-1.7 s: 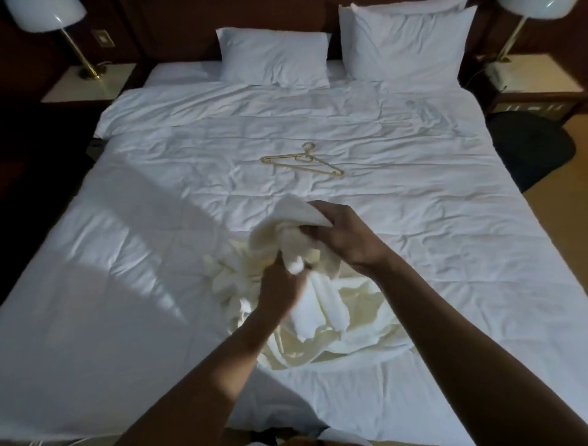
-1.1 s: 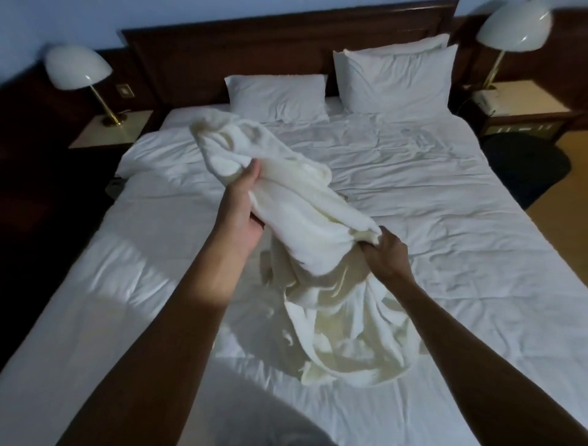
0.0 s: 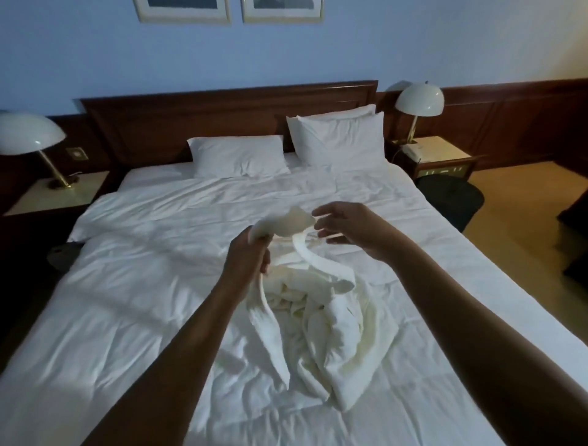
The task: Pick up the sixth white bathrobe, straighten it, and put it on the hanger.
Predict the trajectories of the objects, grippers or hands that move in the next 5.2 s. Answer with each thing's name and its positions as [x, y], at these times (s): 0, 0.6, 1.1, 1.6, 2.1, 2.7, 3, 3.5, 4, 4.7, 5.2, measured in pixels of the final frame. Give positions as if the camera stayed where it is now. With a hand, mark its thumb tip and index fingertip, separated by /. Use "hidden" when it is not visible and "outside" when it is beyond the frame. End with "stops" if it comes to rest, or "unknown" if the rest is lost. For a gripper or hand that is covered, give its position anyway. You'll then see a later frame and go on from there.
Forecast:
white bathrobe: [326, 317] [326, 307] [319, 315] [289, 365] [289, 353] [259, 374] [271, 374] [289, 387] [292, 384] [298, 381] [296, 389]
left hand: [268, 240]/[274, 243] [221, 384]/[213, 388] [279, 328]/[284, 335] [215, 407]/[219, 392] [256, 358]/[250, 367] [184, 439]/[150, 438] [245, 386]/[231, 372] [299, 391]/[291, 381] [286, 363]/[282, 371] [262, 381]/[266, 372] [265, 395]/[268, 390]
right hand: [320, 223]/[315, 218] [324, 319]/[348, 300] [296, 365]/[275, 359] [331, 345]/[348, 357] [260, 430]/[235, 406] [304, 342]/[321, 347] [357, 356]/[365, 364] [380, 362]/[386, 341] [327, 320]/[328, 318] [393, 349]/[397, 329] [343, 336]/[350, 334]

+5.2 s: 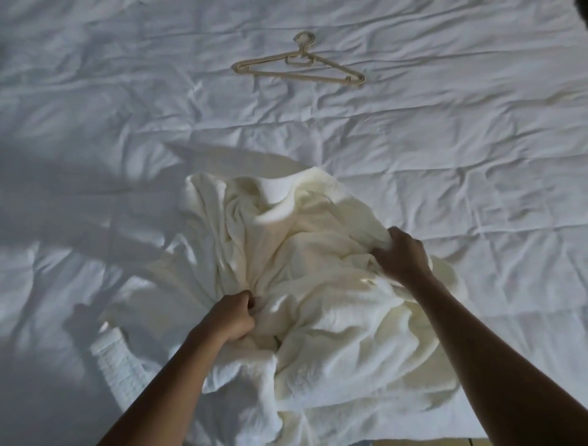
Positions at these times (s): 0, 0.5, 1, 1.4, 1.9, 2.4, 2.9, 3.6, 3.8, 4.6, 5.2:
white bathrobe: [289, 313] [283, 347] outside hidden hidden hidden hidden [285, 195] [287, 184] [299, 215] [296, 208]
beige plastic hanger: [300, 64] [300, 64] [300, 64] [300, 64] [300, 64] [300, 64] [300, 64] [300, 64] [300, 64] [294, 61] [309, 94]
left hand: [246, 317]/[252, 305] [308, 251]/[315, 231] [109, 94]/[60, 80] unknown
right hand: [373, 248]/[384, 246] [322, 254]/[325, 233] [566, 131]/[547, 82] unknown

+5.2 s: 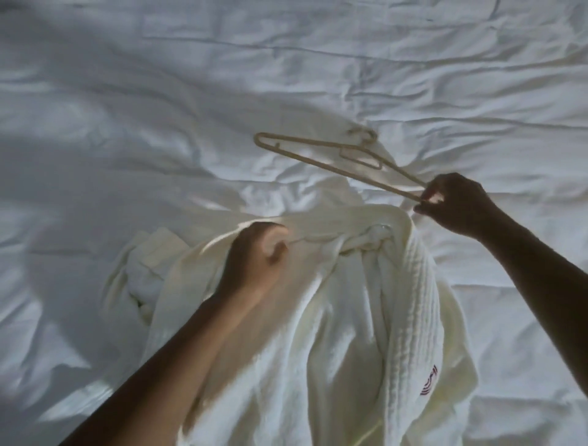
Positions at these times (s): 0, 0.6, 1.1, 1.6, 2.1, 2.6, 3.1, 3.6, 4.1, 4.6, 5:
white bathrobe: [317, 340] [298, 362] [286, 361] [284, 372] [292, 367] [293, 362] [296, 363] [291, 366] [283, 356] [280, 365] [288, 370]
beige plastic hanger: [356, 161] [337, 292] [315, 279] [304, 248] [308, 294] [305, 278] [294, 272] [291, 274] [297, 264] [303, 242] [295, 269]
left hand: [281, 244]/[285, 229] [270, 212]/[263, 205] [208, 232]/[203, 244] [203, 206]/[202, 210] [282, 218]/[284, 214] [303, 208]/[299, 209] [287, 210]/[282, 209] [307, 208]/[307, 212] [180, 261]/[161, 249] [272, 296]/[268, 292] [250, 258]/[241, 251]
right hand: [414, 212]/[424, 204] [410, 362]/[404, 305] [379, 343]/[384, 290] [374, 300]/[375, 248] [388, 340]/[377, 289] [378, 328]/[374, 276] [365, 313]/[362, 262] [369, 309]/[359, 259] [339, 257]/[334, 240] [327, 214]/[334, 229] [366, 238]/[384, 231]

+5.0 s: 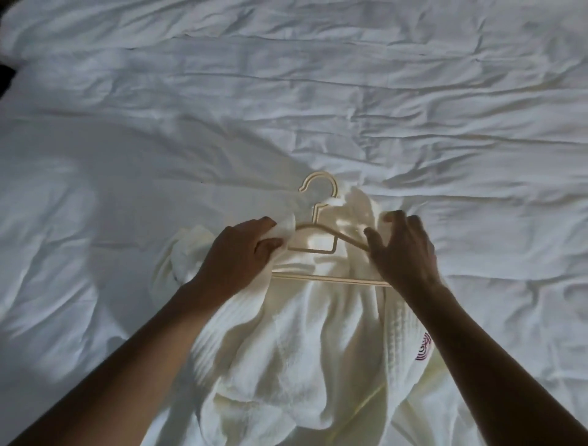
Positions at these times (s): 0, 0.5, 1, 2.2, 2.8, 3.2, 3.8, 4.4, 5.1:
white bathrobe: [308, 331] [316, 349] [305, 415] outside outside outside outside outside hidden
beige plastic hanger: [313, 248] [291, 249] [323, 287] [356, 332] [355, 365] [404, 345] [378, 338] [381, 388] hidden
left hand: [277, 241]/[269, 237] [252, 252]/[241, 241] [282, 298]/[278, 293] [361, 339]/[334, 313] [304, 311]/[286, 319] [264, 371]/[268, 332] [310, 328]/[283, 354] [311, 375]/[274, 407] unknown
right hand: [369, 228]/[384, 223] [459, 261]/[443, 249] [373, 301]/[403, 261] [503, 360]/[476, 320] [412, 315]/[418, 338] [461, 286]/[467, 310] [434, 339]/[488, 301] [495, 426]/[466, 400] unknown

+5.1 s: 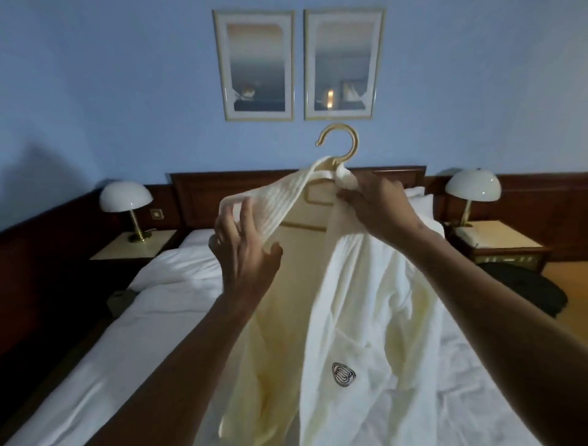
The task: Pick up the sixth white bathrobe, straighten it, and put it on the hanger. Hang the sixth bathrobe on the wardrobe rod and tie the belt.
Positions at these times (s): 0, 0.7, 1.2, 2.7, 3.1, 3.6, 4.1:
white bathrobe: [326, 322] [318, 239] [177, 333] hidden hidden hidden hidden
beige plastic hanger: [320, 200] [305, 68] [79, 173] hidden hidden hidden hidden
left hand: [281, 235]/[249, 205] [264, 24]/[239, 33] outside unknown
right hand: [341, 192]/[351, 193] [323, 28]/[351, 51] [191, 167]/[212, 159] unknown

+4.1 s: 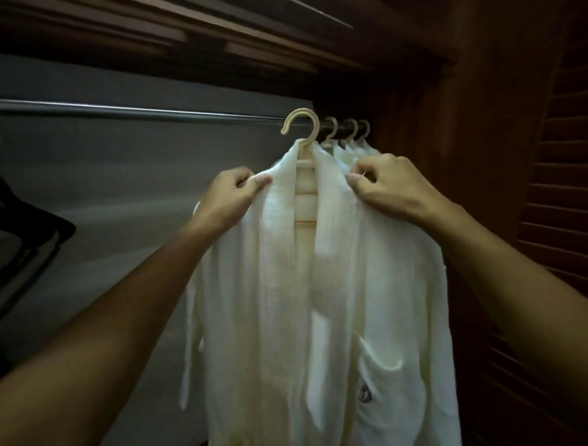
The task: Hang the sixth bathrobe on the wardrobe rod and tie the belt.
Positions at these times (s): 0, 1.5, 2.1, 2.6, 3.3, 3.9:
white bathrobe: [317, 303] [300, 249] [304, 248] [302, 244] [293, 260] [304, 262]
beige plastic hanger: [306, 191] [297, 166] [302, 166] [300, 166] [293, 177] [293, 177]
left hand: [267, 173]/[250, 194] [276, 176]/[265, 166] [282, 164]/[288, 147] [276, 152]/[279, 155] [228, 246]/[222, 245] [226, 331]/[209, 345]
right hand: [349, 173]/[353, 188] [321, 167]/[330, 178] [315, 163]/[326, 148] [304, 143]/[307, 148] [350, 182]/[357, 184] [363, 319]/[388, 326]

